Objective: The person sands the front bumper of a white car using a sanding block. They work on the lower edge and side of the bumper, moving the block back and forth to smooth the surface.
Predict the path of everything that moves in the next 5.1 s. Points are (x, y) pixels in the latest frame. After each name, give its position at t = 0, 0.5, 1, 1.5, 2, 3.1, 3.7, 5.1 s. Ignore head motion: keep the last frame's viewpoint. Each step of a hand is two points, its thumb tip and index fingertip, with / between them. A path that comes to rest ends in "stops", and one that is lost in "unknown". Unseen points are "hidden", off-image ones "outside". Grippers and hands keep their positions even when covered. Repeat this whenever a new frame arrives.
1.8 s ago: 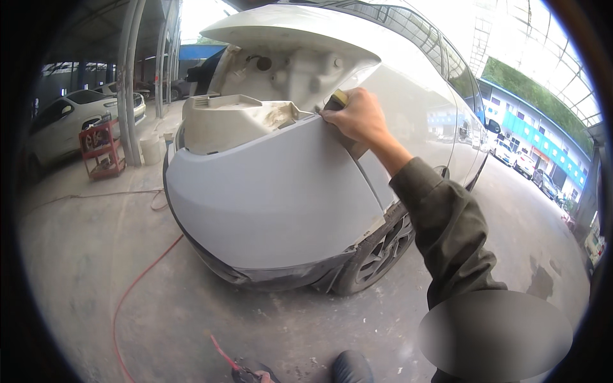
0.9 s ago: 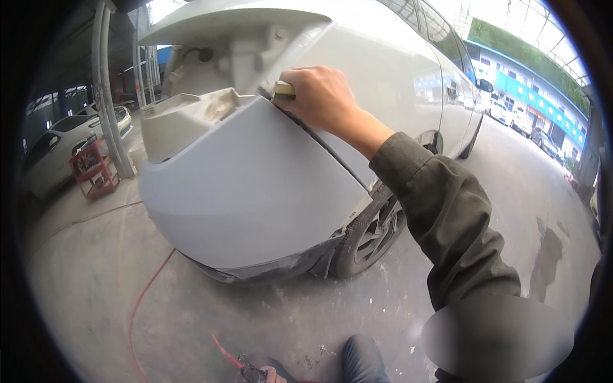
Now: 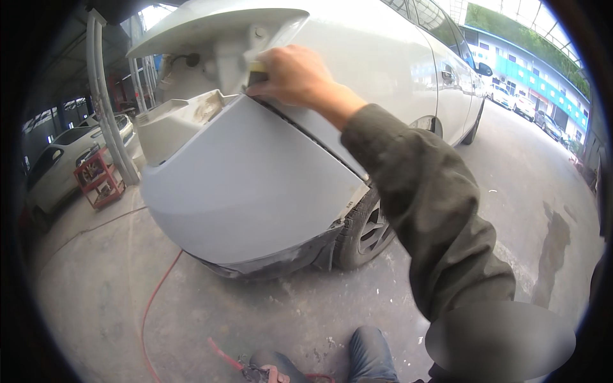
yellow and gray sanding block: (257, 74) (345, 160) (394, 165) (318, 119) (318, 111) (303, 92) (325, 121) (301, 94)
air blow gun with red nozzle and hose: (249, 372) (261, 372) (254, 371) (254, 361) (255, 350) (280, 347) (273, 354) (280, 351)
left hand: (272, 365)/(275, 372) (281, 365)/(284, 375) (278, 367)/(282, 381) (278, 356)/(281, 371) (284, 353)/(285, 362) (299, 347)/(300, 349) (296, 354)/(297, 356) (300, 349)/(299, 351)
right hand: (258, 90)/(272, 78) (343, 162)/(352, 154) (386, 166)/(394, 159) (291, 147)/(304, 108) (288, 147)/(299, 100) (280, 136)/(288, 87) (299, 156)/(307, 109) (279, 135)/(274, 94)

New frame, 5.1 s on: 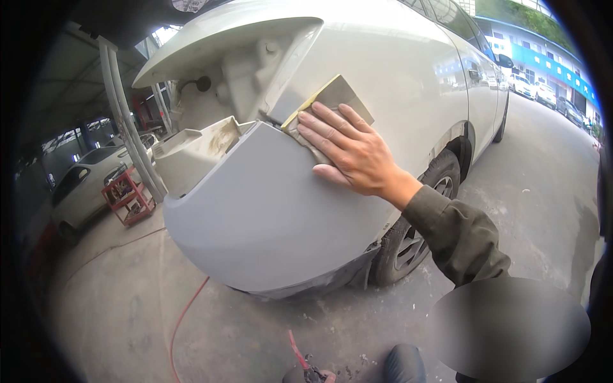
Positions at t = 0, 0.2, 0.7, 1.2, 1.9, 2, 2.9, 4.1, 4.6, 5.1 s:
yellow and gray sanding block: (328, 115) (305, 89) (350, 126) (364, 144) (383, 171) (335, 130) (391, 153) (403, 173) (407, 179) (387, 156)
air blow gun with red nozzle and hose: (311, 373) (311, 373) (304, 375) (316, 376) outside outside (308, 380) outside (288, 378) outside
left hand: (332, 372)/(331, 373) (333, 371)/(332, 372) (326, 375)/(328, 378) (337, 372)/(337, 381) (328, 379)/outside (324, 380)/outside (327, 374)/(330, 382) (319, 380)/outside (312, 376)/outside (317, 378)/outside
right hand: (307, 162)/(297, 116) (273, 147)/(275, 90) (318, 177)/(335, 123) unknown

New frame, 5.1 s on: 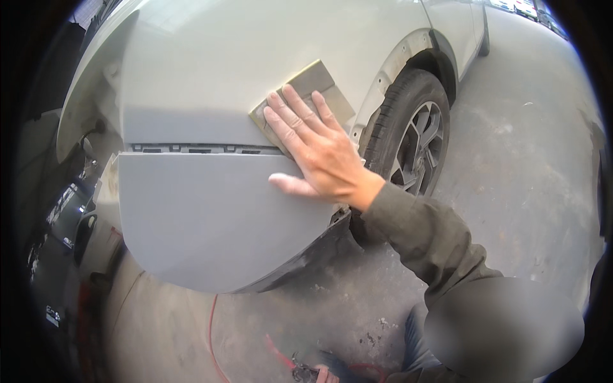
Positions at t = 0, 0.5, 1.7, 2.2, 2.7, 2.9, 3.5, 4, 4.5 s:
yellow and gray sanding block: (302, 105) (342, 118) (218, 92) (168, 78) (149, 66) (221, 92) (282, 105) (320, 111) (420, 218)
air blow gun with red nozzle and hose: (302, 372) (309, 375) (310, 363) (319, 360) (324, 362) (326, 367) (315, 374) (321, 379) (318, 349)
left hand: (320, 363)/(325, 377) (329, 363)/(330, 375) (330, 357)/(333, 365) (335, 357)/(341, 362) (337, 360)/(342, 364) (341, 357)/(345, 368) (333, 367)/(337, 380) (336, 369)/(338, 372) (336, 351)/(339, 359)
right hand: (283, 179)/(279, 115) (317, 171)/(309, 122) (209, 168)/(187, 119) (164, 154)/(147, 101) (144, 144)/(133, 95) (214, 159)/(195, 111) (273, 161)/(251, 130) (322, 115)/(313, 88) (416, 209)/(426, 198)

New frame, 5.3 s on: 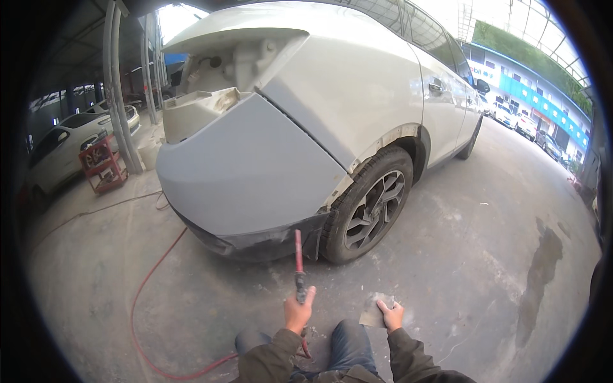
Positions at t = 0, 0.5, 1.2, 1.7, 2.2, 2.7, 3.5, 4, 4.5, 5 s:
yellow and gray sanding block: (376, 310) (368, 317) (368, 325) (367, 327) (367, 330) (365, 334) (345, 336) (354, 325) (426, 232) (429, 229)
air blow gun with red nozzle and hose: (301, 284) (298, 280) (302, 287) (256, 304) (323, 334) (251, 336) (277, 344) (304, 320) (380, 294) (392, 299)
left hand: (312, 287)/(307, 298) (310, 283)/(301, 292) (311, 284)/(303, 290) (273, 304)/(272, 311) (329, 336)/(322, 338) (264, 330)/(263, 334) (289, 340)/(289, 343) (320, 321)/(320, 328) (382, 295)/(375, 292) (392, 299)/(385, 297)
right hand: (378, 301)/(380, 302) (370, 309)/(372, 310) (368, 318)/(371, 319) (367, 320)/(371, 320) (364, 322)/(369, 322) (363, 327)/(370, 325) (345, 328)/(349, 328) (353, 328)/(351, 323) (424, 233)/(423, 231) (429, 228)/(427, 226)

